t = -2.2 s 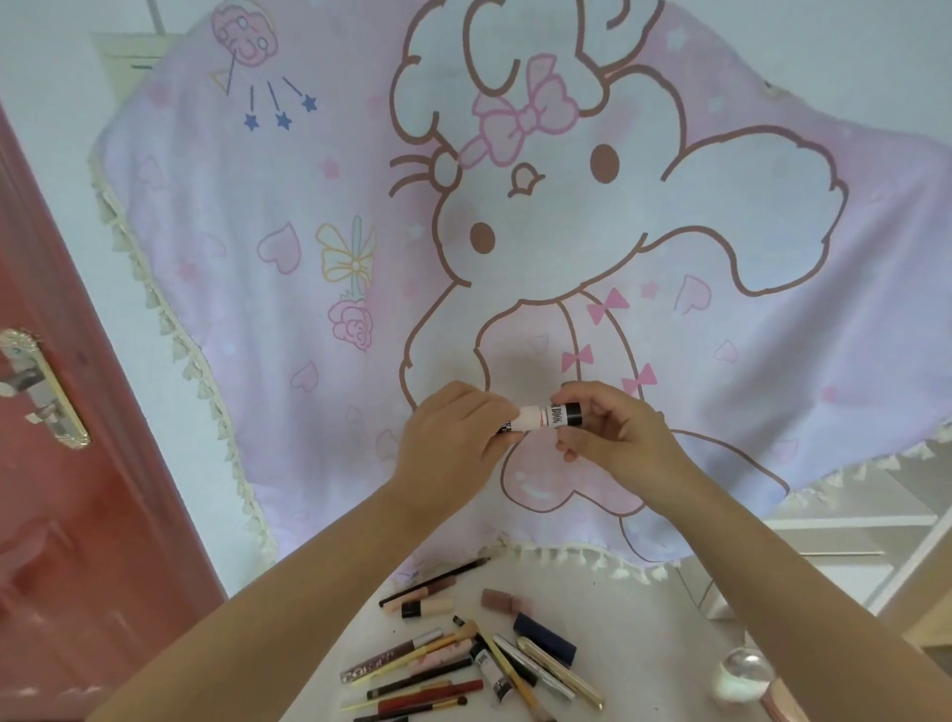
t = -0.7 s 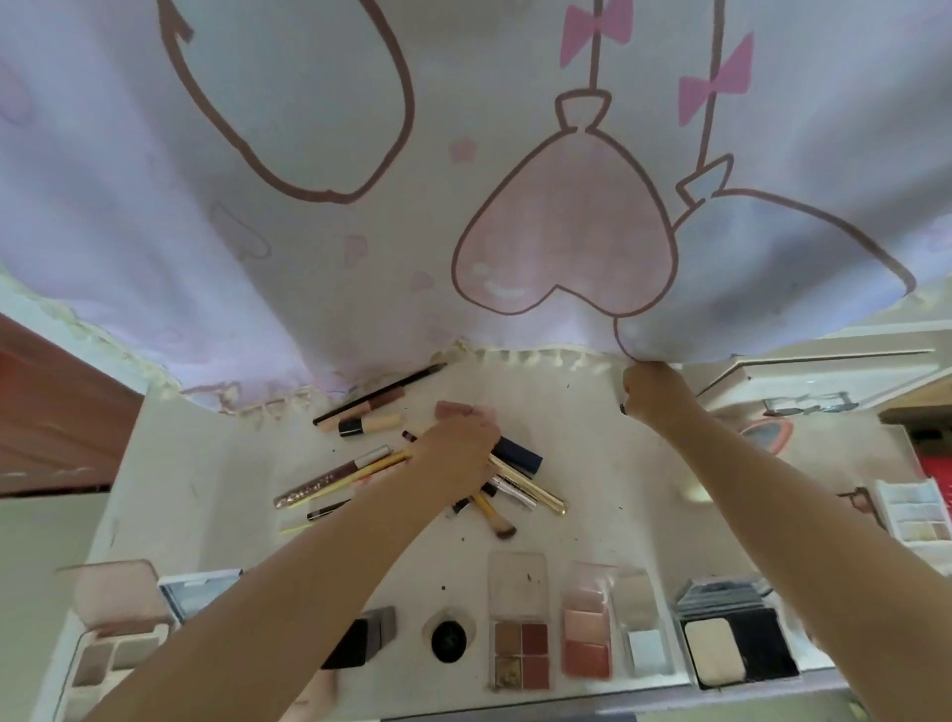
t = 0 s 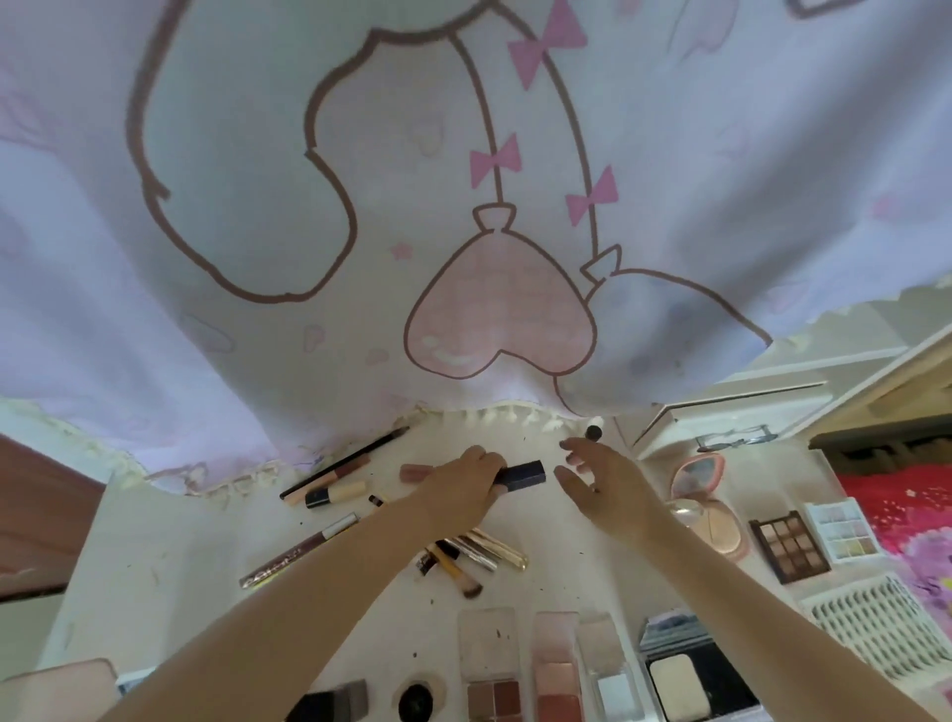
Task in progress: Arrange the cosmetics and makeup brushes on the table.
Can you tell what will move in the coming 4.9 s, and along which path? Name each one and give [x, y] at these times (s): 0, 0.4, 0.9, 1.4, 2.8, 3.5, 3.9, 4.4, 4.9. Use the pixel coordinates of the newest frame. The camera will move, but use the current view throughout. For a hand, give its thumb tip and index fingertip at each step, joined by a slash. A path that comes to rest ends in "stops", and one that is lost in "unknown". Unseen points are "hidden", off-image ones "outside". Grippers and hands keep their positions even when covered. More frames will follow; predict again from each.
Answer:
navy blue lipstick: [516, 476] [502, 450] [501, 472] [504, 478] hidden [551, 450] stops
mauve lip gloss with pink cap: [419, 473] hidden hidden hidden hidden [459, 464] [496, 485] [521, 607] [578, 574]
left hand: [505, 474]/[501, 468] [456, 455]/[466, 440] [475, 469]/[489, 462] [504, 477]/[501, 472] [560, 454]/[554, 448] [450, 469]/[441, 458] [498, 490]/[494, 465] [526, 542]/[505, 572] [560, 517]/[523, 534]
right hand: [554, 466]/[553, 440] [582, 458]/[571, 444] [564, 475]/[553, 457] [529, 494]/[518, 480] [556, 537]/[570, 492] [556, 545]/[570, 500] [513, 444]/[496, 474] [536, 511]/[558, 541] [583, 488]/[563, 487]

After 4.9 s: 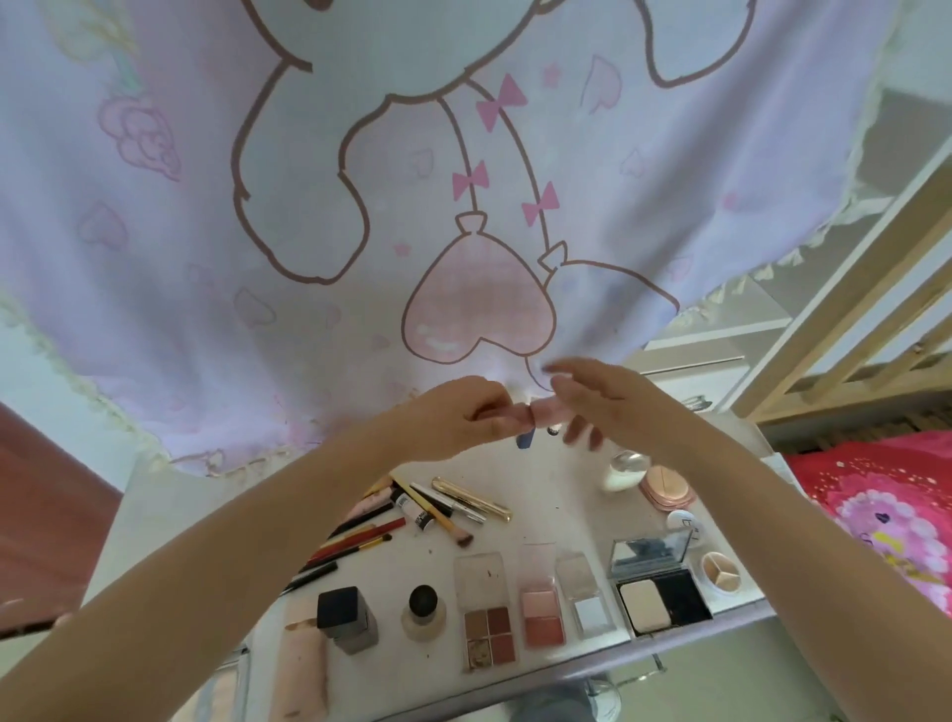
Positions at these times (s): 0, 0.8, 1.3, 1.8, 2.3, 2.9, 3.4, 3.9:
mauve lip gloss with pink cap: [533, 414] [518, 395] [523, 397] [503, 396] [510, 423] [543, 462] [528, 452] [537, 452]
left hand: [525, 417]/[500, 434] [511, 399]/[479, 413] [515, 398]/[493, 399] [499, 395]/[488, 383] [509, 431]/[474, 440] [540, 480]/[527, 483] [534, 458]/[532, 461] [538, 465]/[540, 462]
right hand: [538, 384]/[525, 386] [539, 403]/[527, 388] [539, 400]/[519, 384] [516, 382]/[512, 389] [530, 434]/[514, 410] [566, 465]/[551, 428] [565, 536]/[563, 508] [556, 526]/[557, 498]

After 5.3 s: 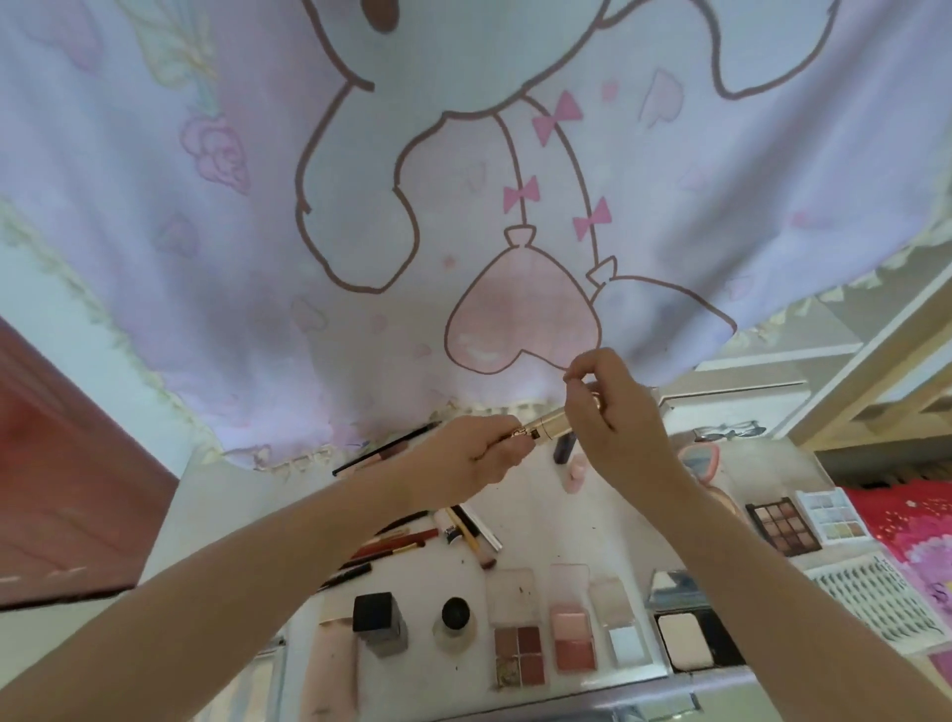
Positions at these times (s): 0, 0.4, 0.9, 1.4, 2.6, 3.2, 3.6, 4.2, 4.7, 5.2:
gold mascara tube: [538, 429] [474, 393] [397, 395] [365, 428] [312, 496] [300, 528] [296, 541] [290, 550] stops
pale pink tube with black ends: [449, 525] [449, 525] [449, 525] [449, 525] [449, 525] [452, 524] [454, 523] [444, 468] [413, 398] [408, 403]
left hand: [532, 435]/[515, 465] [458, 394]/[451, 411] [372, 391]/[377, 401] [331, 436]/[322, 441] [274, 510]/[251, 532] [279, 511]/[267, 524] [280, 520]/[248, 551] [330, 448]/[326, 461] [357, 363]/[375, 398] [377, 369]/[355, 415]
right hand: [562, 378]/[562, 389] [499, 372]/[490, 383] [395, 382]/[377, 381] [363, 408]/[355, 420] [298, 479]/[271, 445] [433, 523]/[450, 520] [430, 525]/[436, 523] [419, 465]/[427, 451] [408, 353]/[407, 402] [390, 340]/[395, 369]

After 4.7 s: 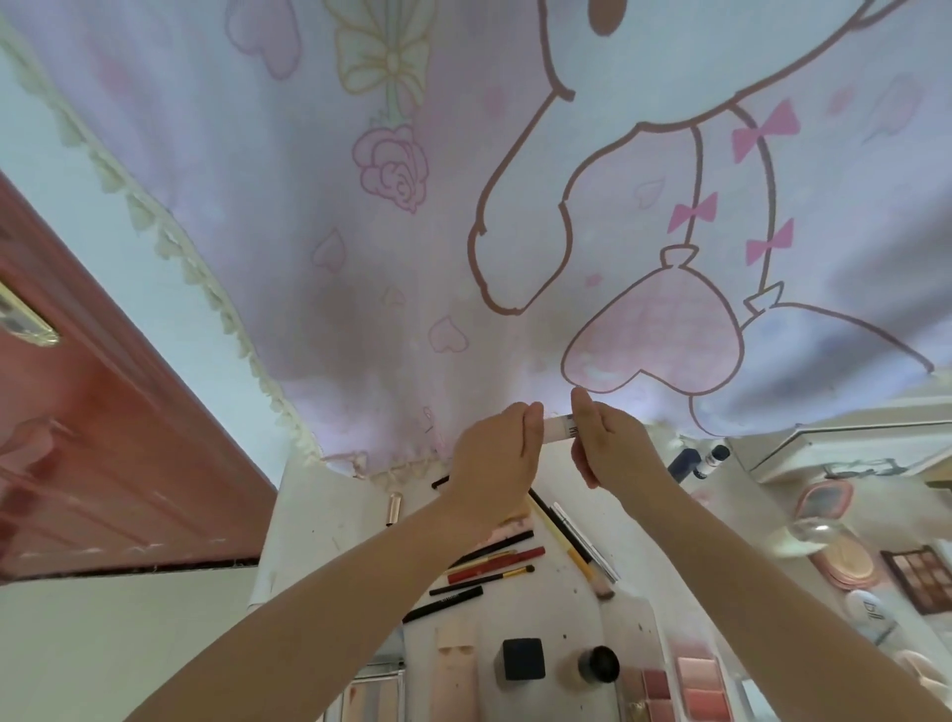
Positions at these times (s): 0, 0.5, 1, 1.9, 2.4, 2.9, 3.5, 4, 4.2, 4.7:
pale pink tube with black ends: [558, 429] [583, 449] [566, 436] [552, 446] [516, 421] [483, 417] [368, 515] [372, 513] [409, 495] [561, 518]
left hand: [549, 406]/[536, 433] [565, 412]/[561, 469] [553, 423]/[554, 456] [544, 439]/[539, 454] [510, 416]/[509, 427] [480, 418]/[477, 433] [369, 516]/[352, 540] [372, 516]/[361, 542] [413, 504]/[407, 517] [559, 528]/[554, 519]
right hand: [572, 387]/[574, 442] [612, 393]/[617, 426] [587, 435]/[579, 399] [569, 422]/[572, 444] [550, 417]/[534, 383] [532, 413]/[517, 387] [549, 542]/[543, 522] [546, 544]/[542, 525] [536, 527]/[535, 515] [562, 526]/[558, 514]

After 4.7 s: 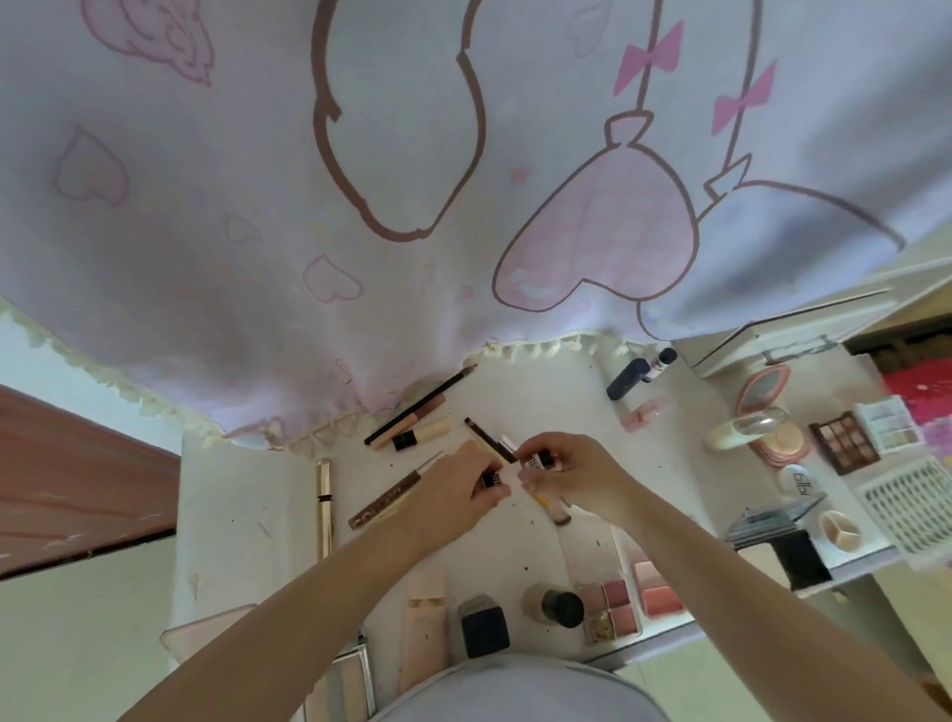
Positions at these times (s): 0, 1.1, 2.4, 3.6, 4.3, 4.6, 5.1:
pale pink tube with black ends: [513, 470] [679, 411] hidden [685, 411] stops
slim pink patterned tube: [452, 478] [452, 478] [412, 422] [430, 460] [373, 462] [406, 462] [541, 485]
left hand: [512, 476]/[506, 464] [443, 473]/[434, 472] [412, 423]/[401, 454] [432, 465]/[422, 496] [376, 482]/[376, 459] [397, 483]/[399, 462] [531, 488]/[529, 463]
right hand: [515, 474]/[509, 463] [698, 418]/[683, 384] [641, 347]/[656, 372] [459, 414]/[469, 438] [459, 444]/[456, 453] [475, 474]/[473, 448] [572, 480]/[559, 474]

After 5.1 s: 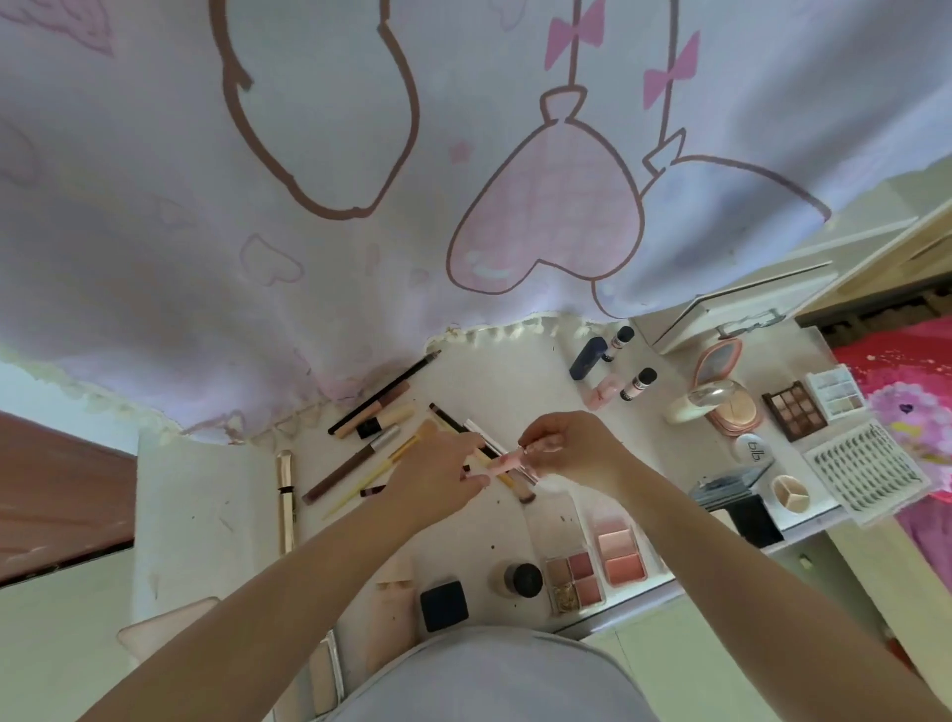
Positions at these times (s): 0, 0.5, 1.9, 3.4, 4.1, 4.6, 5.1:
slim pink patterned tube: [500, 463] [639, 422] [650, 422] stops
slim silver cosmetic pen: [488, 439] [488, 439] [500, 426] [443, 385] [445, 401] [422, 454] [396, 479]
left hand: [490, 466]/[489, 443] [433, 464]/[427, 455] [437, 460]/[435, 421] [425, 371]/[421, 389] [413, 388]/[410, 402] [399, 427]/[393, 452] [375, 453]/[372, 484]
right hand: [529, 456]/[517, 451] [644, 414]/[650, 407] [526, 419]/[527, 425] [463, 341]/[468, 374] [472, 374]/[458, 365] [446, 395]/[466, 432] [433, 442]/[415, 428]

